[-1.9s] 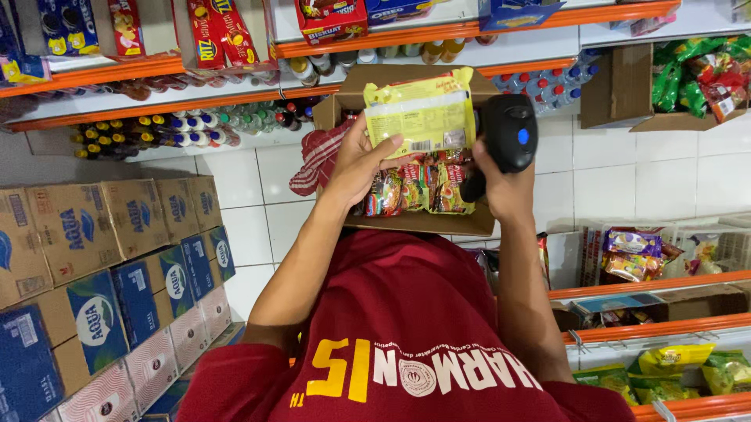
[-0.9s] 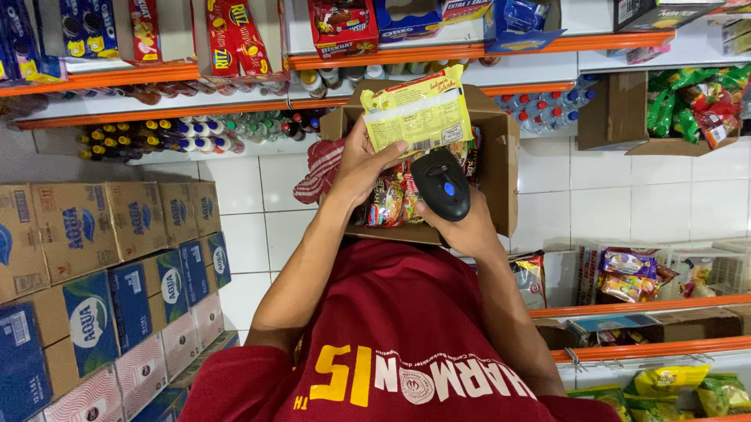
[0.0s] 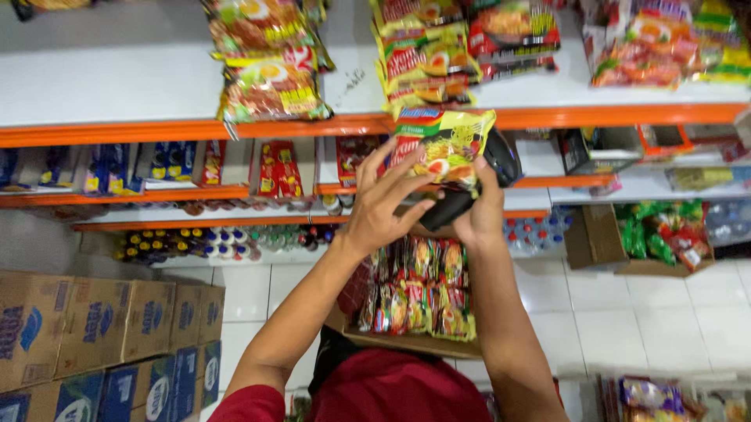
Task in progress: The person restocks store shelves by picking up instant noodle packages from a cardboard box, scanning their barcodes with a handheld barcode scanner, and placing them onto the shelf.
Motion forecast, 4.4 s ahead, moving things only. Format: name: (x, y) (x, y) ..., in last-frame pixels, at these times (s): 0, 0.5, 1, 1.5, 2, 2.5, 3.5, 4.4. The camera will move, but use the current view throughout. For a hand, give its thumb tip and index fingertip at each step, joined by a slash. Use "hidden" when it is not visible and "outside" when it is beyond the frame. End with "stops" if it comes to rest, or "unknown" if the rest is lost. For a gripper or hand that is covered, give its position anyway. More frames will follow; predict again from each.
black handheld barcode scanner: (498, 161) (509, 112) (484, 89) (492, 110) (493, 266) (500, 287) (486, 268) (504, 249)
yellow Ayam Bawang noodle packet: (440, 147) (422, 100) (422, 82) (426, 64) stops
yellow Ayam Bawang noodle packet: (414, 308) (414, 308) (414, 308) (414, 308) (414, 308) (461, 265) (484, 238) (493, 210)
left hand: (433, 204)/(429, 175) (414, 135)/(412, 108) (408, 110)/(402, 81) (399, 123)/(388, 104) (437, 265)/(436, 262) (446, 292)/(439, 291) (426, 274)/(444, 281) (413, 255)/(419, 241)
right hand: (480, 159)/(463, 145) (462, 123)/(486, 106) (451, 100)/(473, 87) (463, 112)/(492, 98) (473, 270)/(474, 269) (482, 291)/(484, 284) (460, 283)/(472, 262) (471, 260)/(482, 245)

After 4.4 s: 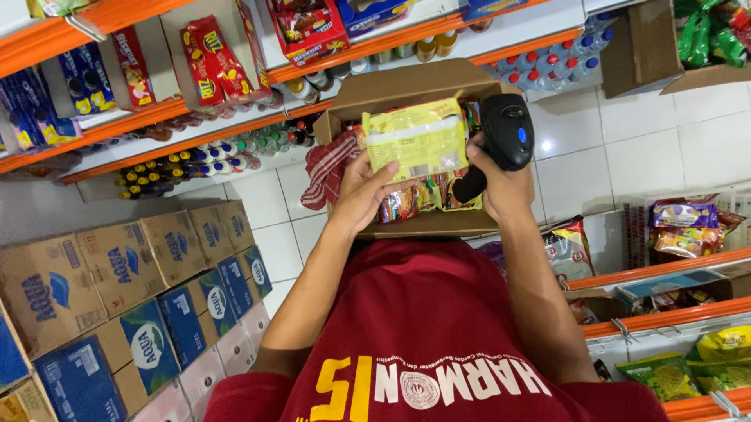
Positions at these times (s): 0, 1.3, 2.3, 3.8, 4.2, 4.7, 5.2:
black handheld barcode scanner: (507, 131) (471, 85) outside (500, 167) (491, 173) (489, 172) (491, 167)
yellow Ayam Bawang noodle packet: (415, 141) (403, 54) outside hidden hidden hidden hidden
yellow Ayam Bawang noodle packet: hidden (410, 224) (410, 224) (420, 168) stops
left hand: (392, 166)/(398, 146) (415, 152)/(384, 94) outside (418, 195)/(420, 187) (405, 192)/(413, 183) (421, 203)/(418, 163) (415, 187)/(419, 182)
right hand: (465, 155)/(478, 133) (407, 128)/(434, 69) outside (491, 174)/(484, 167) (480, 184)/(474, 178) stops

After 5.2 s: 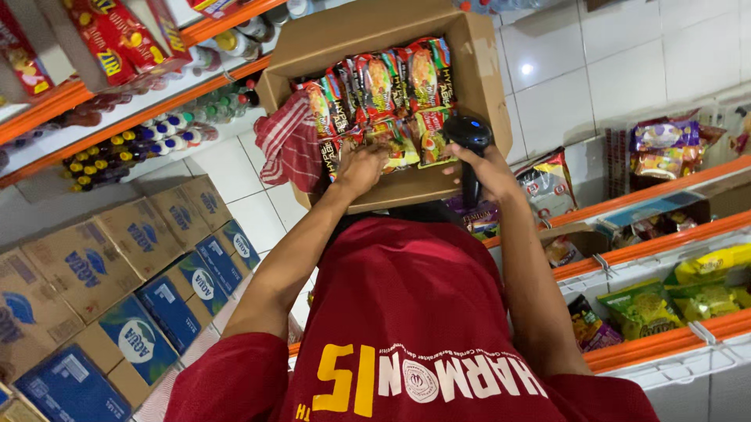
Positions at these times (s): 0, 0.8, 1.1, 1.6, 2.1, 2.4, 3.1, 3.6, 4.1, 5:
black handheld barcode scanner: (468, 132) (479, 106) (490, 96) (498, 90) (412, 154) (410, 157) outside outside outside outside
yellow Ayam Bawang noodle packet: (391, 144) (402, 124) (390, 102) (375, 97) (347, 79) (347, 75) outside outside outside outside
left hand: (386, 159)/(391, 152) (364, 126)/(378, 126) (373, 134)/(367, 105) (343, 129)/(349, 104) (330, 117)/(333, 100) (331, 116)/(332, 96) (362, 100)/(314, 54) outside outside outside
right hand: (455, 148)/(451, 144) (438, 136)/(455, 114) (445, 126)/(459, 97) (454, 123)/(469, 93) (393, 181)/(399, 159) (389, 186)/(400, 156) (350, 61)/outside outside outside outside

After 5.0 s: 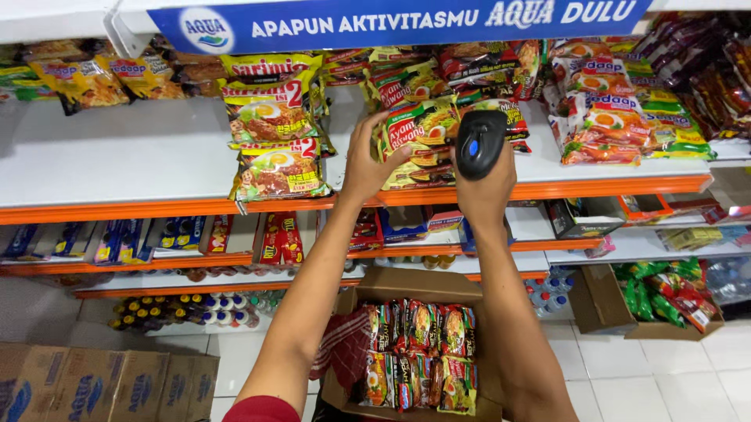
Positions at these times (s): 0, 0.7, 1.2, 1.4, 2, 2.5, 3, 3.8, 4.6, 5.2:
black handheld barcode scanner: (480, 143) (492, 209) (499, 340) (506, 352) (512, 359) (520, 360) (487, 347) (474, 348) (412, 358) (409, 363)
yellow Ayam Bawang noodle packet: (458, 384) (458, 384) (458, 384) (458, 384) (513, 319) (521, 316) (494, 306) (357, 321) (353, 310) (353, 314)
left hand: (410, 148)/(386, 113) (389, 185)/(382, 176) (436, 359)/(438, 350) (446, 371)/(446, 357) (456, 365)/(448, 351) (457, 360)/(462, 336) (420, 331)/(446, 340) (384, 319)/(401, 315) (380, 306)/(396, 297) (376, 307)/(390, 295)
right hand: (453, 151)/(480, 137) (464, 217)/(484, 204) (480, 342)/(484, 339) (493, 357)/(494, 348) (500, 363)/(498, 353) (506, 365)/(505, 356) (460, 354)/(464, 345) (438, 351)/(451, 341) (389, 368)/(398, 369) (384, 379)/(393, 369)

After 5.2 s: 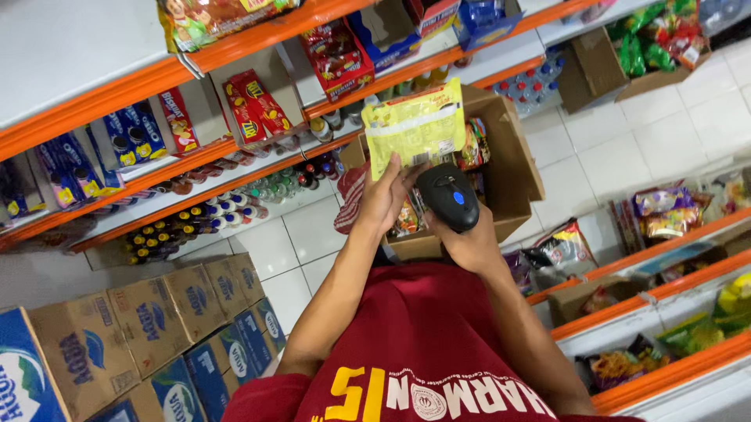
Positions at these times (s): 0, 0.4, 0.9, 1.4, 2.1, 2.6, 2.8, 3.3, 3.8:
black handheld barcode scanner: (448, 197) (485, 128) outside outside outside outside outside outside (475, 137)
yellow Ayam Bawang noodle packet: (414, 129) (423, 114) (437, 1) outside outside outside outside outside outside
left hand: (395, 155)/(403, 140) (428, 150)/(412, 112) (435, 62)/outside outside outside outside outside outside (391, 167)/(384, 148)
right hand: (428, 221)/(433, 209) (440, 160)/(457, 115) (483, 7)/outside outside outside outside outside outside (463, 148)/(463, 150)

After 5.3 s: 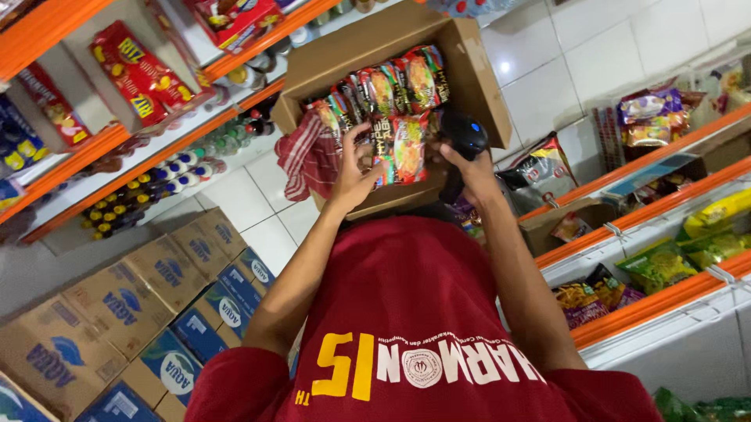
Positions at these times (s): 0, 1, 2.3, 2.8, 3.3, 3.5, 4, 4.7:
black handheld barcode scanner: (462, 134) (450, 183) (444, 92) (420, 86) (437, 81) (434, 89) (369, 148) (433, 77)
red, black and white noodle packet: (399, 149) (407, 187) (348, 110) (330, 98) (341, 98) (323, 76) (314, 70) (353, 103)
left hand: (388, 165)/(368, 129) (385, 193)/(398, 160) (311, 124)/(317, 104) (318, 124)/(287, 82) (328, 121)/(312, 84) (317, 104)/(291, 75) (310, 98)/(285, 73) (362, 173)/(332, 133)
right hand: (443, 151)/(446, 143) (443, 192)/(433, 183) (407, 121)/(425, 94) (387, 127)/(400, 95) (399, 120)/(410, 98) (404, 115)/(408, 103) (359, 172)/(360, 144) (392, 126)/(412, 62)

